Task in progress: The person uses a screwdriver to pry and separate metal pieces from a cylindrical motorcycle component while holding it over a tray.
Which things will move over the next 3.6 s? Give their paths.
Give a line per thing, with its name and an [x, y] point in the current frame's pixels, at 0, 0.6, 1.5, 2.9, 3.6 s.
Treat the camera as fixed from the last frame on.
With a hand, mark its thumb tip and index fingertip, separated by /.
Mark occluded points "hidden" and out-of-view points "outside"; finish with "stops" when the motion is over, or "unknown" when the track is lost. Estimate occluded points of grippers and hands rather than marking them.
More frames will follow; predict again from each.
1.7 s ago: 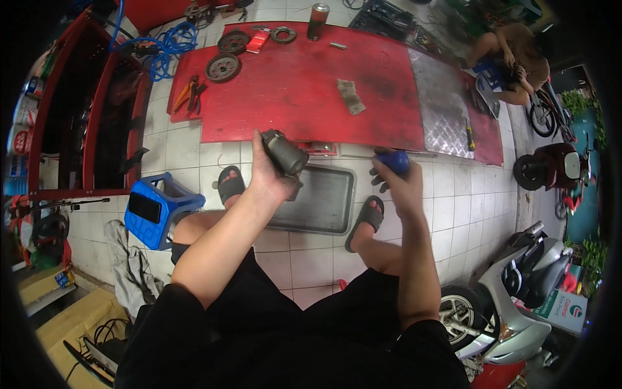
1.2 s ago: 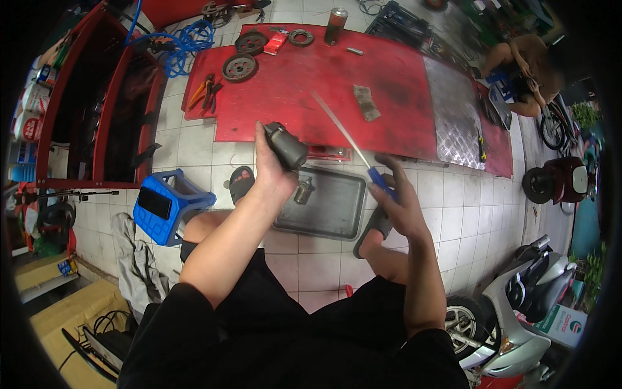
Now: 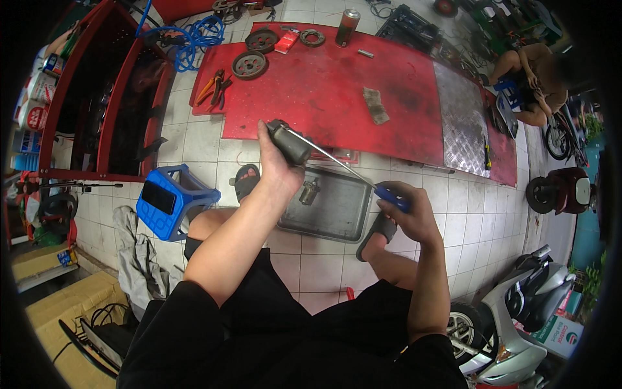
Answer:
grey cylindrical starter motor: [289, 142] [301, 139] [324, 156] [332, 166] [333, 169]
long blue-handled screwdriver: [356, 174] [346, 181] [345, 204] [345, 209] [348, 214]
left hand: [259, 124]/[285, 128] [275, 116]/[298, 119] [315, 127]/[328, 139] [318, 139]/[328, 150] [320, 138]/[334, 152]
right hand: [381, 202]/[381, 189] [364, 216]/[369, 207] [343, 209]/[344, 195] [344, 198]/[340, 193] [352, 193]/[343, 204]

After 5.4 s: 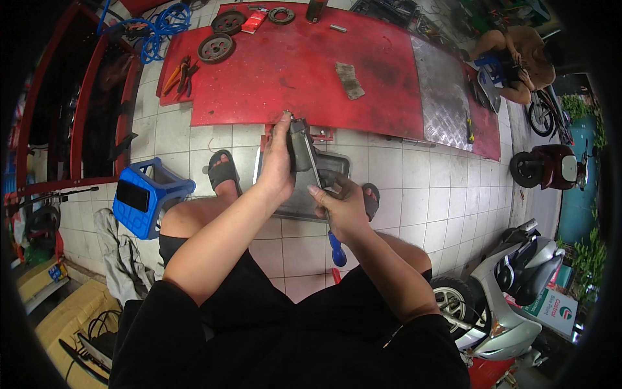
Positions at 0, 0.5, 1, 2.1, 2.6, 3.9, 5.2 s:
grey cylindrical starter motor: [301, 146] [303, 147] [302, 148] [305, 149] [302, 146] [285, 128] [284, 119]
long blue-handled screwdriver: [322, 197] [322, 197] [321, 199] [326, 199] [326, 200] [362, 139] [346, 167]
left hand: [282, 116]/[299, 125] [284, 117]/[301, 127] [284, 118]/[300, 128] [288, 117]/[310, 130] [289, 118]/[306, 130] [259, 104]/[283, 109] [258, 95]/[279, 98]
right hand: [316, 184]/[317, 176] [315, 187]/[318, 177] [315, 187]/[316, 176] [321, 189]/[321, 189] [319, 183]/[318, 179] [352, 184]/[352, 168] [361, 203]/[357, 182]

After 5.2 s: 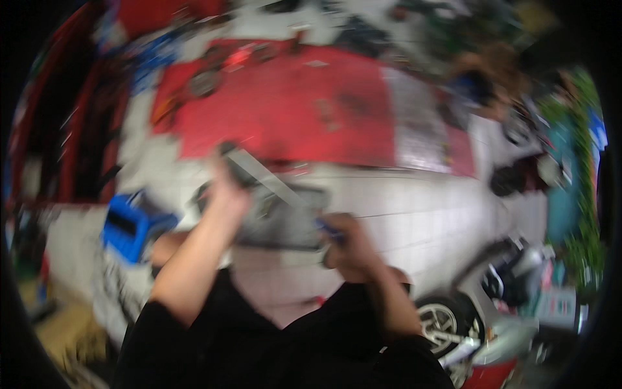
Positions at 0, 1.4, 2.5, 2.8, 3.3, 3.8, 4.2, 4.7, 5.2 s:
grey cylindrical starter motor: [237, 165] [219, 181] [224, 176] [221, 176] [221, 176] [223, 176] [221, 172] [221, 175] [215, 173]
long blue-handled screwdriver: [295, 201] [280, 193] [280, 200] [278, 201] [279, 201] [282, 202] [276, 207] [276, 209] [264, 206]
left hand: [211, 146]/[230, 147] [194, 161]/[214, 162] [199, 159]/[219, 158] [199, 158]/[217, 158] [198, 157]/[217, 157] [199, 158]/[219, 158] [195, 155]/[216, 153] [198, 157]/[220, 155] [192, 155]/[211, 153]
right hand: [315, 233]/[308, 214] [299, 222]/[298, 199] [311, 226]/[302, 206] [310, 229]/[301, 208] [310, 229]/[301, 209] [313, 231]/[302, 209] [306, 237]/[298, 217] [305, 235]/[301, 220] [296, 235]/[292, 217]

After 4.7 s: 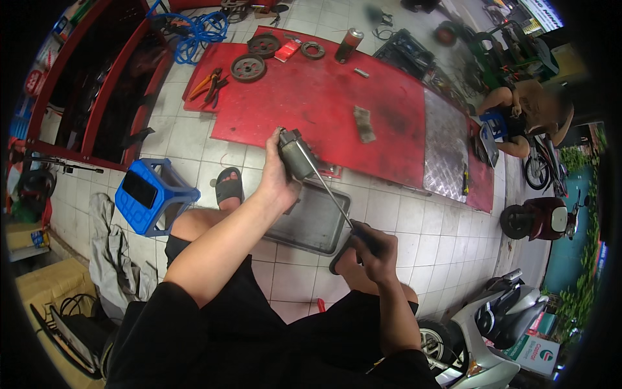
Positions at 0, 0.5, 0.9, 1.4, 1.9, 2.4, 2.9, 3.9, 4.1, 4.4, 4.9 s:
grey cylindrical starter motor: [296, 156] [291, 152] [293, 154] [291, 152] [292, 153] [294, 157] [295, 157] [292, 165] [289, 163] [291, 169] [291, 154]
long blue-handled screwdriver: [338, 205] [328, 199] [326, 200] [327, 198] [326, 201] [326, 205] [326, 202] [333, 198] [341, 199] [354, 201] [378, 181]
left hand: [280, 130]/[301, 136] [274, 126]/[293, 131] [278, 128]/[298, 135] [277, 127]/[297, 133] [278, 126]/[296, 132] [279, 130]/[297, 138] [279, 129]/[298, 138] [276, 137]/[295, 145] [274, 137]/[292, 146] [276, 140]/[296, 149] [282, 119]/[299, 135]
right hand: [358, 237]/[358, 222] [347, 235]/[348, 217] [343, 233]/[343, 220] [344, 230]/[344, 217] [342, 232]/[341, 217] [340, 234]/[337, 225] [340, 232]/[339, 221] [350, 225]/[353, 212] [358, 229]/[360, 215] [369, 228]/[373, 210] [386, 215]/[392, 197]

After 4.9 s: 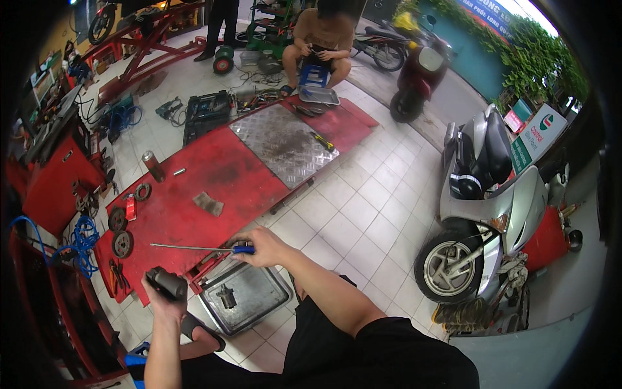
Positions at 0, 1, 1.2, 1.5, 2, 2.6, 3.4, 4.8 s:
grey cylindrical starter motor: [166, 283] [200, 308] [216, 305] [207, 291] [180, 290] [198, 288] [199, 281] [210, 279]
long blue-handled screwdriver: [207, 249] [231, 214] [237, 214] [243, 213] [247, 250] [284, 279] [281, 263] [225, 245]
left hand: [143, 271]/[158, 270] [178, 298]/[192, 293] [193, 295]/[209, 293] [187, 277]/[204, 278] [159, 283]/[171, 278] [175, 281]/[191, 277] [175, 273]/[196, 270] [187, 268]/[212, 262]
right hand: [237, 259]/[230, 244] [237, 230]/[240, 219] [239, 227]/[242, 217] [243, 227]/[246, 218] [240, 252]/[242, 248] [278, 295]/[288, 293] [273, 282]/[283, 279] [216, 278]/[217, 272]

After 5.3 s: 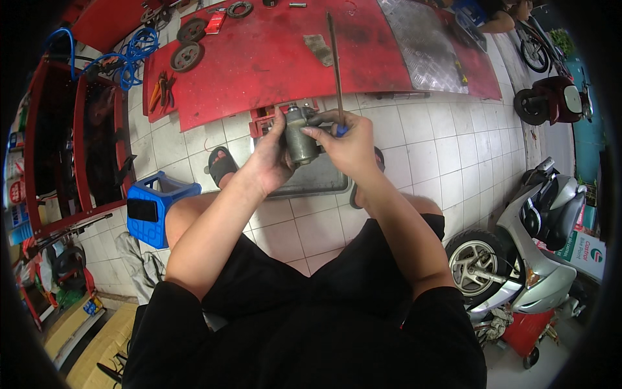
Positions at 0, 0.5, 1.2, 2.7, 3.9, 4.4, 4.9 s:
grey cylindrical starter motor: [300, 136] [303, 132] [301, 136] [252, 112] [258, 112] [263, 115] [269, 119]
long blue-handled screwdriver: [339, 97] [336, 135] [293, 121] [299, 156] [304, 159] [304, 161] [305, 165]
left hand: [276, 108]/[309, 118] [276, 108]/[307, 117] [277, 112]/[306, 120] [220, 98]/[255, 92] [233, 93]/[261, 91] [241, 94]/[269, 94] [249, 96]/[275, 99]
right hand: [308, 131]/[315, 123] [311, 126]/[319, 119] [309, 125]/[319, 120] [301, 164]/[304, 170] [297, 171]/[307, 163] [300, 161]/[302, 156] [297, 166]/[300, 158]

